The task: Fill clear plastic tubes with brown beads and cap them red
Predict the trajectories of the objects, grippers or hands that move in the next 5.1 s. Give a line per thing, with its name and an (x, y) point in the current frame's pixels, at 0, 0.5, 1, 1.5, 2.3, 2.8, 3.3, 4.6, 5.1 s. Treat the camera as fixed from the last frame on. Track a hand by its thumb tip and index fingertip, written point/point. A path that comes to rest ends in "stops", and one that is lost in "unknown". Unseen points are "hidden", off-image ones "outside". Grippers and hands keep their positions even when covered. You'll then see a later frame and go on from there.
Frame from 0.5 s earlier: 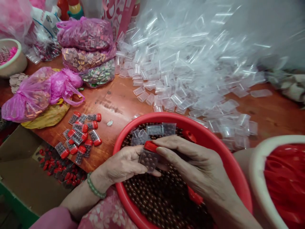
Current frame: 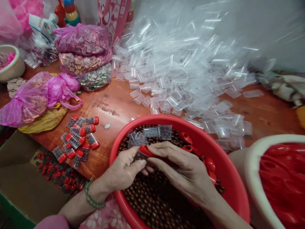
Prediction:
clear plastic tube: (141, 157) (142, 158) (136, 156) (140, 160) (145, 161) (143, 160) (165, 144) hidden hidden
red plastic cap: (146, 151) (147, 153) (137, 150) (147, 153) (146, 151) (141, 148) (180, 133) hidden hidden
clear plastic tube: (133, 144) (133, 144) (133, 144) (133, 144) (133, 144) (133, 144) (133, 144) (133, 144) (145, 153)
left hand: (153, 162)/(158, 157) (150, 161)/(150, 145) (147, 151)/(149, 138) (161, 168)/(164, 147) (154, 169)/(163, 153) (155, 160)/(158, 151) (131, 136)/(146, 139) (68, 173)/(70, 178) (82, 177)/(82, 180)
right hand: (151, 159)/(146, 154) (151, 158)/(148, 154) (149, 160)/(138, 154) (153, 158)/(145, 150) (144, 165)/(140, 139) (138, 166)/(136, 140) (150, 149)/(172, 127) (130, 155)/(132, 145) (148, 156)/(145, 155)

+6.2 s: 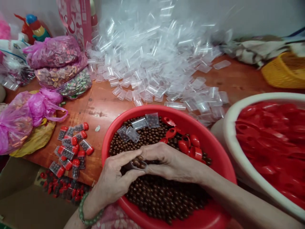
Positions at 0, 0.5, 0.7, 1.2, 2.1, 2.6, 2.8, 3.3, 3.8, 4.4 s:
clear plastic tube: (137, 164) (139, 163) (137, 163) (130, 160) (114, 154) (122, 159) (124, 160) (123, 158) (121, 157) (111, 160)
red plastic cap: (163, 141) (163, 141) (161, 137) (151, 147) (134, 153) (138, 147) (131, 153) (139, 147) (139, 148) (123, 151)
red plastic cap: (171, 133) (171, 133) (171, 134) (170, 138) (147, 150) hidden hidden hidden hidden hidden
left hand: (144, 171)/(144, 151) (146, 167)/(149, 163) (148, 167)/(149, 162) (146, 164)/(144, 159) (137, 153)/(134, 150) (142, 161)/(141, 156) (143, 166)/(144, 160) (143, 165)/(142, 161) (142, 162)/(142, 160) (144, 162)/(150, 157)
right hand: (137, 169)/(136, 173) (173, 136)/(165, 137) (172, 134)/(169, 141) (153, 149)/(154, 143) (141, 156)/(134, 139) (144, 150)/(135, 144) (138, 154)/(131, 151) (148, 151)/(140, 146) (150, 154)/(140, 146) (131, 153)/(125, 151)

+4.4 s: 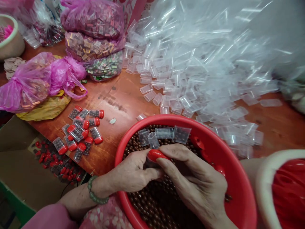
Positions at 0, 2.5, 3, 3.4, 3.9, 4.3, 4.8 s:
clear plastic tube: (164, 133) (166, 139) (158, 164) (160, 169) (164, 179) (167, 181) (163, 165)
red plastic cap: hidden (201, 138) (201, 138) (201, 138) (201, 138) (200, 136) (193, 141)
left hand: (184, 178)/(189, 173) (80, 166)/(78, 172) (126, 196)/(134, 191) (157, 189)/(158, 184) (168, 187)/(178, 187) (172, 187)/(177, 185) (173, 176)/(170, 170)
right hand: (159, 160)/(158, 156) (161, 142)/(162, 135) (152, 172)/(157, 172) (154, 173)/(154, 175) (163, 173)/(157, 174) (204, 142)/(200, 140) (191, 144)/(189, 143)

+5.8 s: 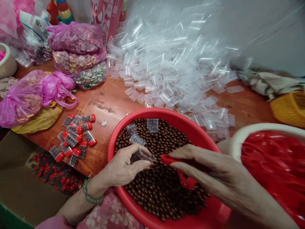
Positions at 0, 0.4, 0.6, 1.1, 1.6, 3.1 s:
clear plastic tube: (144, 156) (136, 153) (134, 153) (136, 154) (140, 154) (141, 160)
red plastic cap: (169, 160) (154, 155) (152, 155) (155, 155) (156, 151) (145, 153)
left hand: (152, 163)/(152, 158) (156, 162)/(151, 152) (155, 160)/(151, 155) (158, 161)/(153, 158) (160, 161)/(153, 156) (161, 167)/(161, 166)
right hand: (172, 164)/(168, 159) (155, 161)/(152, 152) (156, 165)/(151, 156) (160, 161)/(154, 153) (156, 156)/(153, 145) (147, 164)/(144, 153)

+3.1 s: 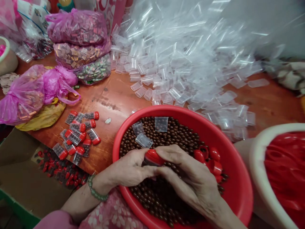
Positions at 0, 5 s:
left hand: (173, 173)/(172, 170) (71, 125)/(71, 120)

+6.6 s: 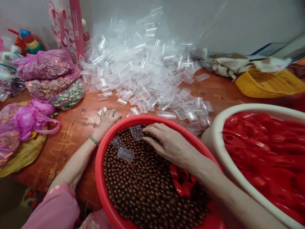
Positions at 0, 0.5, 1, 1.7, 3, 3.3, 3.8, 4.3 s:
bunch of empty clear tubes: (109, 114) (105, 125) (129, 110) (136, 88) (135, 146) stops
clear plastic tube: hidden hidden hidden hidden hidden (147, 195) (155, 190) (140, 194)
left hand: (119, 121)/(119, 118) (103, 141)/(99, 117) (125, 122)/(129, 113) (140, 99)/(135, 94) (139, 169)/(159, 154) (152, 207)/(153, 184) (140, 200)/(144, 178) (146, 216)/(142, 175)

